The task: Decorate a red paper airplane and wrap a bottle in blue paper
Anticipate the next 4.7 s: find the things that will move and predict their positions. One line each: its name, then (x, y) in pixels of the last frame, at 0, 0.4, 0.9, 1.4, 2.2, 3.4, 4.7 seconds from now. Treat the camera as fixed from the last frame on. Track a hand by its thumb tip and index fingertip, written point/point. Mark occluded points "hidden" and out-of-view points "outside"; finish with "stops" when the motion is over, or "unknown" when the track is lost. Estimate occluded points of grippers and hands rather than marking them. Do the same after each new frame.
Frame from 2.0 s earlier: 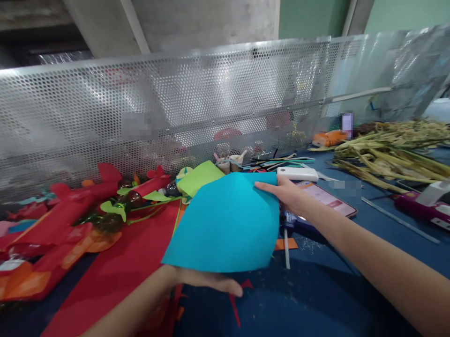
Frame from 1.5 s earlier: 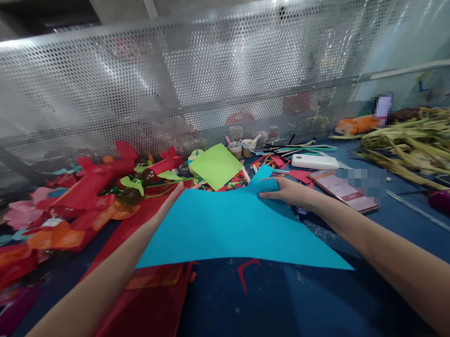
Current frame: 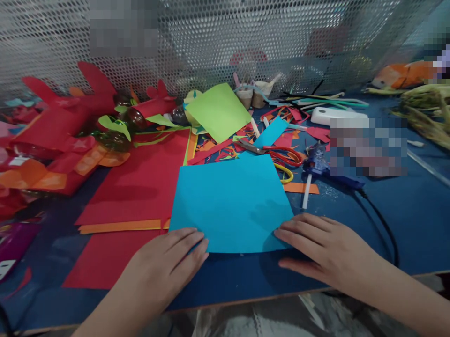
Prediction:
left hand: (197, 260)/(210, 247) (197, 261)/(202, 245) (185, 249)/(188, 250) (184, 240)/(180, 218) (189, 245)/(181, 247) (186, 238)/(187, 235) (172, 247)/(190, 233)
right hand: (278, 254)/(273, 239) (293, 237)/(293, 241) (299, 228)/(296, 233) (291, 210)/(298, 212) (297, 224)/(304, 225) (294, 221)/(295, 222) (290, 215)/(295, 217)

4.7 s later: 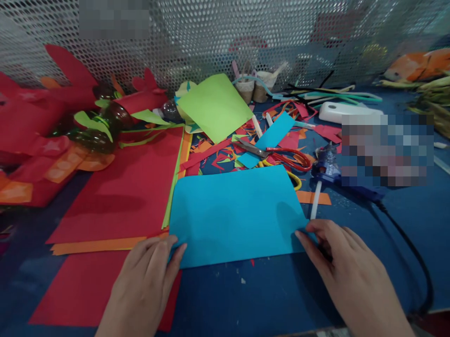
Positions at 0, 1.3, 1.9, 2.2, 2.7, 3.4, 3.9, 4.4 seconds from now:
left hand: (162, 268)/(184, 247) outside/(237, 262) (237, 336)/(236, 262) (230, 327)/(230, 259) (181, 318)/(186, 270) (187, 302)/(186, 264) (221, 324)/(229, 266) (171, 283)/(186, 253)
right hand: (301, 236)/(305, 234) (303, 251)/(292, 235) (251, 299)/(237, 260) (270, 289)/(256, 257) (326, 290)/(304, 251) (314, 278)/(299, 249) (250, 307)/(236, 257) (319, 282)/(309, 240)

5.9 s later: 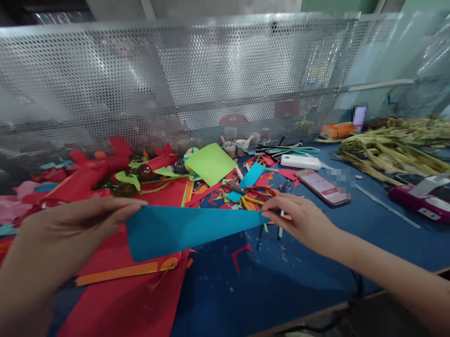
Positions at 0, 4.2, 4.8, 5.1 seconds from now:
large blue paper sheet: (193, 227) (219, 231) (222, 187) (212, 191)
left hand: (136, 199)/(131, 197) (196, 202)/(199, 204) (181, 183)/(179, 175) unknown
right hand: (263, 211)/(263, 216) (234, 253)/(209, 222) (251, 178)/(248, 176) (250, 176)/(245, 169)

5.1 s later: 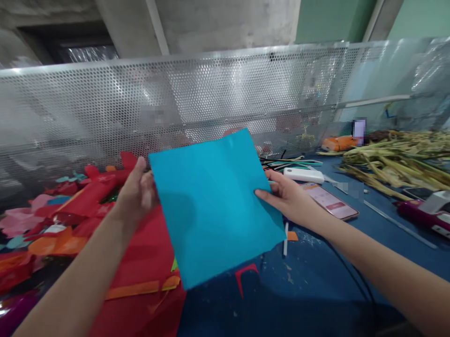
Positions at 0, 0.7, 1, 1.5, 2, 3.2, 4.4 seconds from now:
large blue paper sheet: (217, 206) (217, 207) (213, 207) (200, 192) (180, 183) (189, 182) (186, 181)
scissors with yellow and red handles: (262, 207) (262, 207) (256, 213) (238, 191) (252, 222) stops
right hand: (253, 192)/(248, 185) (259, 198)/(258, 201) (257, 217)/(257, 210) (250, 203)/(256, 211) (263, 241)/(263, 255) (263, 246)/(257, 258) (263, 241)/(270, 251)

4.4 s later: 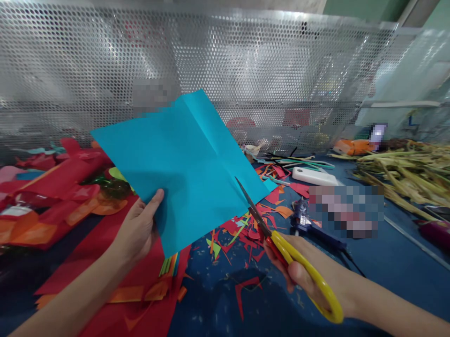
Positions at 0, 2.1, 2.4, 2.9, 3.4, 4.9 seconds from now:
large blue paper sheet: (184, 169) (194, 184) (194, 185) (195, 192) (198, 195) (201, 191)
scissors with yellow and red handles: (281, 246) hidden (283, 240) (281, 236) (283, 235) (280, 236)
left hand: (163, 189)/(161, 179) (181, 193)/(175, 186) (174, 196)/(171, 189) (176, 198)/(174, 190) (187, 196)/(179, 194) (181, 197)/(176, 192)

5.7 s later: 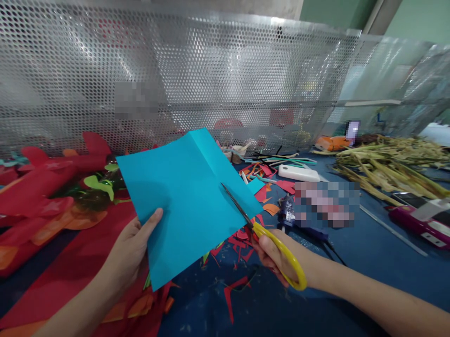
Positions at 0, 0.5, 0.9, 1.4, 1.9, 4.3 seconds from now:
large blue paper sheet: (187, 201) (194, 206) (194, 207) (193, 208) (192, 208) (201, 221)
left hand: (162, 210)/(158, 202) (175, 212)/(174, 202) (178, 213)/(175, 203) (179, 213)/(176, 204) (177, 213)/(175, 201) (180, 216)/(176, 216)
right hand: (252, 235)/(263, 257) (263, 230)/(257, 273) (259, 229)/(252, 263) (256, 226)/(267, 263) (254, 229)/(262, 254) (252, 231)/(250, 267)

